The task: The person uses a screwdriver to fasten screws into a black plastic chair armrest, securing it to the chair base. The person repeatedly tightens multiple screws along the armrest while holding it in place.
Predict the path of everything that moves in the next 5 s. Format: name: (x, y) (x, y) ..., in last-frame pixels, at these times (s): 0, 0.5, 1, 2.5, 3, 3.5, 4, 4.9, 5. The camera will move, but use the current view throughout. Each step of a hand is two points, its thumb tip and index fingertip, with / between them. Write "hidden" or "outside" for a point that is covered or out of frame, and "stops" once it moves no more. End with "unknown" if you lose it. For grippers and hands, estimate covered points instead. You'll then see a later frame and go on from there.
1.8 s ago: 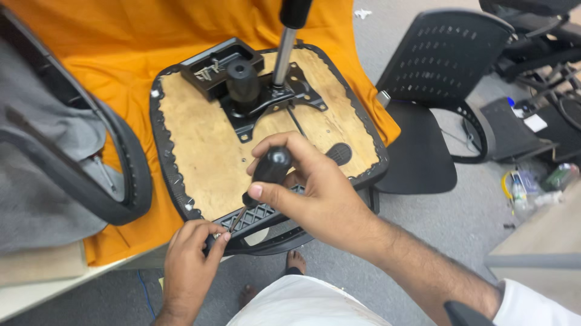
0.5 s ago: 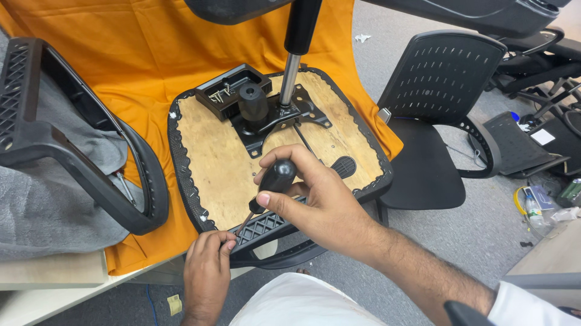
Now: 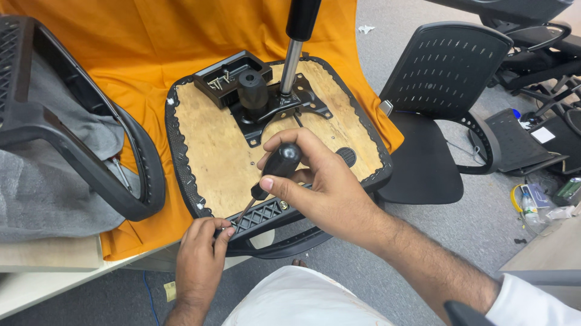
black-handled screwdriver: (270, 177) (266, 181) (262, 178) (224, 173) (198, 193) (210, 188) (205, 171) stops
black plastic lattice armrest: (272, 224) (272, 223) (271, 221) (282, 218) (278, 222) (282, 230) (278, 226) (287, 227) (285, 222)
right hand: (263, 181)/(266, 149) (262, 184)/(263, 152) (257, 179)/(257, 143) (217, 166)/(211, 127) (203, 194)/(169, 150) (213, 200)/(167, 156) (214, 188)/(170, 140) (191, 182)/(171, 149) (181, 177)/(159, 136)

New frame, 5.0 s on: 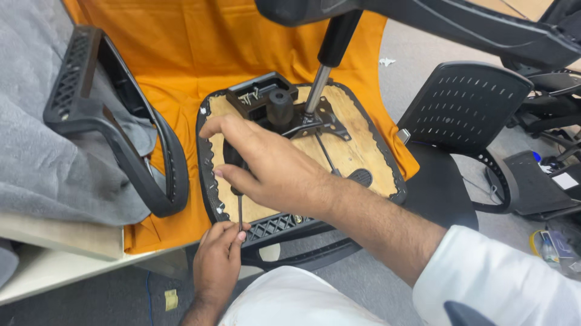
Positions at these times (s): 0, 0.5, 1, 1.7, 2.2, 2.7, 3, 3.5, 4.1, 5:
black-handled screwdriver: (235, 168) (245, 168) (241, 168) (243, 163) (238, 161) (281, 160) (310, 158) (318, 166) (307, 190) (296, 212)
black plastic lattice armrest: (296, 232) (296, 234) (295, 231) (292, 233) (294, 232) (299, 227) (300, 226) (299, 224) (297, 218) (290, 221)
silver screw: (241, 232) (238, 234) (238, 231) (239, 231) (240, 230) (240, 230) (240, 231) (238, 229) (238, 229) (241, 183)
left hand: (243, 234)/(246, 227) (248, 233)/(243, 228) (247, 232)/(242, 228) (249, 232)/(240, 229) (247, 231)/(238, 225) (246, 229)/(238, 231) (245, 234)/(242, 227) (253, 249)/(237, 219) (243, 239)/(227, 217) (245, 239)/(228, 215)
right hand: (217, 172)/(205, 133) (226, 173)/(211, 119) (217, 177)/(200, 113) (234, 176)/(220, 125) (224, 164)/(215, 125) (271, 145)/(268, 106) (312, 139)/(315, 102) (330, 139)/(334, 116) (308, 153)/(304, 138) (246, 182)/(245, 179)

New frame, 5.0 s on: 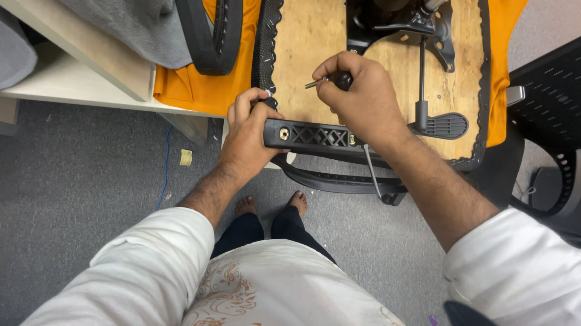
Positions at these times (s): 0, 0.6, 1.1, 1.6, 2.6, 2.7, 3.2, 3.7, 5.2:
black-handled screwdriver: (364, 145) (359, 173) (349, 174) (413, 136) (439, 148) (472, 142) (469, 171) (461, 159) (326, 115)
black plastic lattice armrest: (340, 151) (331, 148) (337, 156) (337, 156) (337, 156) (337, 156) (337, 156) (337, 156) (315, 150)
silver screw: (313, 84) hidden hidden (377, 128) (221, 73) (221, 77) (225, 85) (239, 76) (296, 127)
upturned office chair with plywood seat: (381, 50) (381, 50) (381, 50) (381, 50) (370, 67) (371, 65) (366, 60) (367, 71) (366, 56)
left hand: (288, 150)/(280, 118) (276, 148)/(264, 103) (326, 128)/(322, 126) (376, 134)/(384, 148) (222, 85)/(235, 90) (223, 88)/(235, 93) (228, 94)/(242, 94) (247, 82)/(253, 83) (265, 127)/(251, 110)
right hand: (320, 86)/(320, 81) (329, 129)/(331, 125) (323, 113)/(323, 121) (450, 75)/(440, 72) (437, 160)/(453, 153) (447, 160)/(459, 147) (465, 184)/(483, 180) (460, 163)/(468, 167) (306, 128)/(304, 127)

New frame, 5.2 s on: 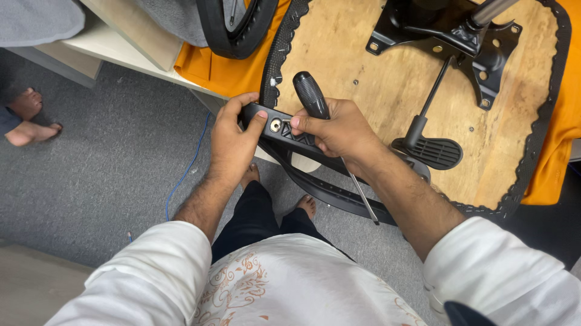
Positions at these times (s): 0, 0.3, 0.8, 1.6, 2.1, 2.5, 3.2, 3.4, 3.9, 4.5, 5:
black-handled screwdriver: (322, 116) (310, 113) (280, 105) (347, 98) (344, 47) (324, 38) (312, 36) (314, 36) (318, 30) (321, 28) (309, 16)
black plastic lattice armrest: (318, 154) (319, 155) (325, 164) (338, 169) (343, 172) (344, 168) (346, 164) stops
silver screw: (288, 120) (282, 125) (277, 125) (269, 125) (279, 130) (280, 122) stops
left hand: (263, 114)/(255, 95) (264, 113)/(258, 98) (268, 125)/(264, 114) (276, 133)/(269, 125) (278, 141)/(277, 133) (278, 132)/(279, 122) (279, 130)/(280, 120) stops
right hand: (296, 123)/(296, 123) (285, 128)/(290, 127) (274, 130)/(277, 124) (339, 87)/(340, 90) (344, 56)/outside (335, 45)/outside (319, 41)/outside (320, 36)/outside (315, 26)/outside (321, 30)/outside (303, 20)/outside

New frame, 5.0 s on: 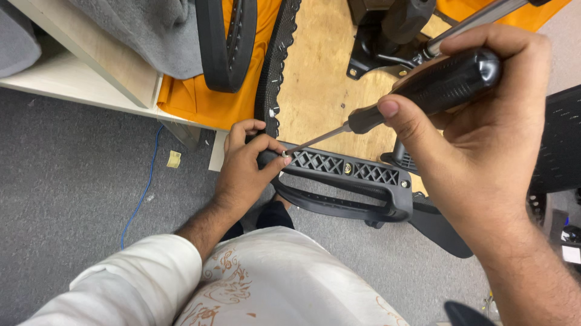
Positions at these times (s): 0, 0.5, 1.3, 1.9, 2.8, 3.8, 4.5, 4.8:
black-handled screwdriver: (398, 104) (366, 118) (367, 106) (414, 243) (367, 198) hidden (378, 206) (383, 199)
black plastic lattice armrest: (344, 181) (342, 183) (342, 187) (371, 189) (372, 188) (370, 191) (366, 191) (375, 189)
silver screw: (285, 154) (282, 159) (285, 160) (281, 162) hidden hidden hidden (291, 168)
left hand: (289, 164)/(282, 156) (287, 167)/(286, 158) (292, 167)/(288, 160) (283, 170)/(279, 156) (275, 172)/(282, 147) (282, 173)/(280, 164) (277, 169)/(282, 158) (278, 168)/(283, 159)
right hand: (384, 103)/(452, 55) (351, 122)/(407, 62) (359, 117)/(382, 40) (285, 173)/(289, 162) (281, 167)/(294, 174) (288, 170)/(303, 178) (280, 168)/(300, 179) (291, 179)/(301, 171)

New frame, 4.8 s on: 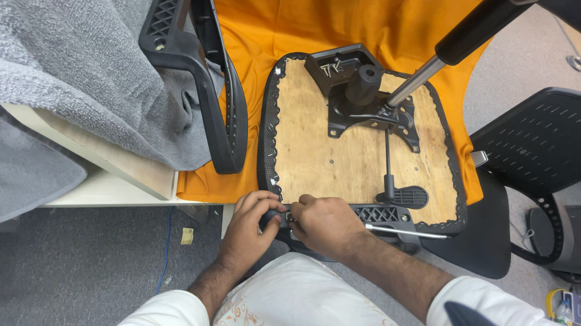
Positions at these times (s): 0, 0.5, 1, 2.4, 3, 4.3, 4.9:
black-handled screwdriver: (377, 228) (369, 206) (358, 174) (368, 193) (366, 208) (338, 225) (335, 234)
black plastic lattice armrest: (368, 220) (355, 225) (339, 223) (338, 222) (340, 222) (310, 218) (308, 215)
silver screw: (290, 217) (287, 216) (284, 214) (282, 213) (282, 215) stops
right hand: (292, 228)/(299, 218) (279, 220)/(301, 230) (375, 156)/(372, 133) (394, 183)/(414, 175) (385, 196)/(408, 192) (350, 264)/(333, 233) (333, 264)/(334, 219)

